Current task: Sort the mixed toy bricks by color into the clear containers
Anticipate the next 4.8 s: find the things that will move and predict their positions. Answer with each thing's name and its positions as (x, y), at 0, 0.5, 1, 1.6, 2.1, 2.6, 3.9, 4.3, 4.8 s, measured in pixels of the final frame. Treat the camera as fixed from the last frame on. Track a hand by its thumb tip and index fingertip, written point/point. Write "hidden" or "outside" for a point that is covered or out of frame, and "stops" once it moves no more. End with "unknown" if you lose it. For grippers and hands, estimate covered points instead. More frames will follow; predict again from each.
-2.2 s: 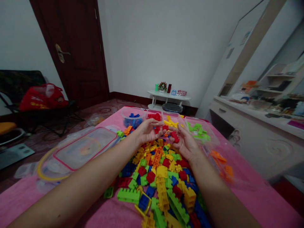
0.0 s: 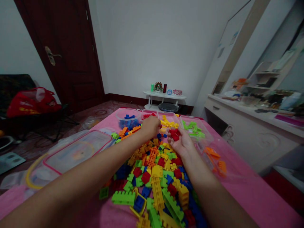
bunch of red bricks: (175, 134) (170, 136) (149, 116) hidden hidden hidden hidden hidden hidden
handful of orange bricks: hidden hidden hidden hidden hidden (158, 146) (160, 141) (164, 135) (172, 136)
left hand: (160, 129)/(161, 129) (156, 122)/(160, 122) (127, 109)/(126, 110) (117, 106)/(115, 106) (132, 110)/(132, 111) (154, 141)/(157, 137) (164, 148)/(163, 133) (163, 140)/(165, 130) (176, 146)/(173, 119)
right hand: (178, 128)/(173, 128) (167, 129)/(167, 129) (151, 105)/(153, 106) (117, 138)/(119, 134) (143, 145)/(140, 143) (170, 160)/(167, 147) (201, 139)/(201, 136) (162, 139)/(165, 130) (173, 127)/(175, 122)

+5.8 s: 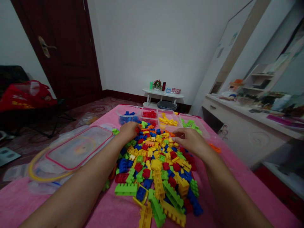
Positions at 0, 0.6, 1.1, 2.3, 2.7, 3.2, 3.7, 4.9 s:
bunch of orange bricks: (138, 130) (161, 132) (157, 132) hidden hidden hidden hidden hidden
small orange bricks: hidden hidden hidden hidden hidden (144, 131) (152, 129) (167, 132)
left hand: (136, 133)/(141, 130) (157, 139)/(160, 138) (162, 130)/(162, 129) (152, 148)/(149, 145) (153, 132)/(151, 133) (147, 132)/(154, 130) (148, 130)/(151, 127) (148, 159)/(149, 150)
right hand: (173, 138)/(172, 136) (160, 135)/(160, 125) (161, 133)/(160, 133) (197, 133)/(199, 133) (174, 134)/(173, 135) (180, 129)/(178, 130) (175, 132)/(172, 134) (165, 136)/(164, 127)

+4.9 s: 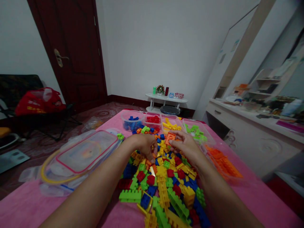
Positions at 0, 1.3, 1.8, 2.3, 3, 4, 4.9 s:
bunch of blue bricks: hidden hidden hidden hidden hidden (161, 135) (147, 119)
right hand: (169, 141)/(168, 133) (194, 136)/(196, 135) (189, 137)/(189, 136) (179, 140)/(179, 139) (160, 154)/(156, 147) (164, 133)/(163, 135) (175, 123)/(174, 124)

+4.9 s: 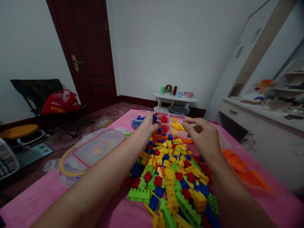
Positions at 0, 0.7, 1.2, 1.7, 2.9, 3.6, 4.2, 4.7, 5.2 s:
bunch of green bricks: hidden hidden hidden (166, 134) (199, 131) hidden hidden hidden hidden
handful of green bricks: hidden hidden hidden hidden hidden (186, 144) (190, 141) (189, 138) (209, 124)
left hand: (159, 114)/(159, 113) (152, 112)/(152, 112) (152, 134)/(154, 130) (165, 130)/(166, 130) (207, 181)/(204, 177) (160, 153)/(163, 154) (168, 138)/(168, 139) (171, 129)/(169, 133) (170, 129)/(170, 133)
right hand: (184, 123)/(183, 124) (185, 134)/(184, 133) (181, 149)/(173, 148) (182, 151)/(175, 149) (195, 125)/(198, 130) (183, 151)/(185, 149) (187, 135)/(189, 136) (193, 130)/(187, 131) (222, 112)/(212, 114)

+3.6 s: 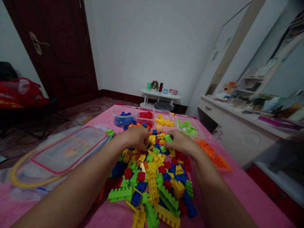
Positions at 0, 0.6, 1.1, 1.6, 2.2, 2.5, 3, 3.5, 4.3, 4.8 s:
handful of green bricks: (168, 138) (171, 135) (170, 132) (188, 118) hidden hidden hidden hidden hidden hidden
left hand: (143, 149)/(146, 149) (152, 133)/(152, 134) (154, 124)/(153, 128) (153, 124)/(153, 128) (149, 132)/(150, 133) (149, 143)/(150, 138) (150, 140)/(150, 137) (162, 129)/(163, 126) (152, 141)/(155, 135) (145, 141)/(148, 142)
right hand: (165, 145)/(167, 143) (169, 129)/(170, 130) (174, 124)/(169, 125) (199, 108)/(192, 109) (169, 135)/(169, 135) (167, 141)/(167, 137) (166, 137)/(165, 136) unknown

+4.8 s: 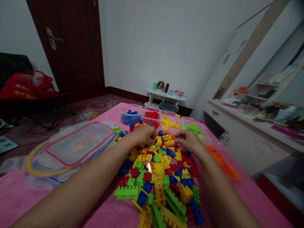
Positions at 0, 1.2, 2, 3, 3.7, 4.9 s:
long green brick: hidden hidden hidden (129, 149) (144, 145) hidden
left hand: (151, 142)/(154, 142) (166, 127)/(168, 126) (150, 107)/(152, 105) (115, 72)/(115, 65) (118, 71)/(119, 68) (117, 71)/(118, 64)
right hand: (175, 141)/(174, 139) (172, 131)/(170, 131) unknown

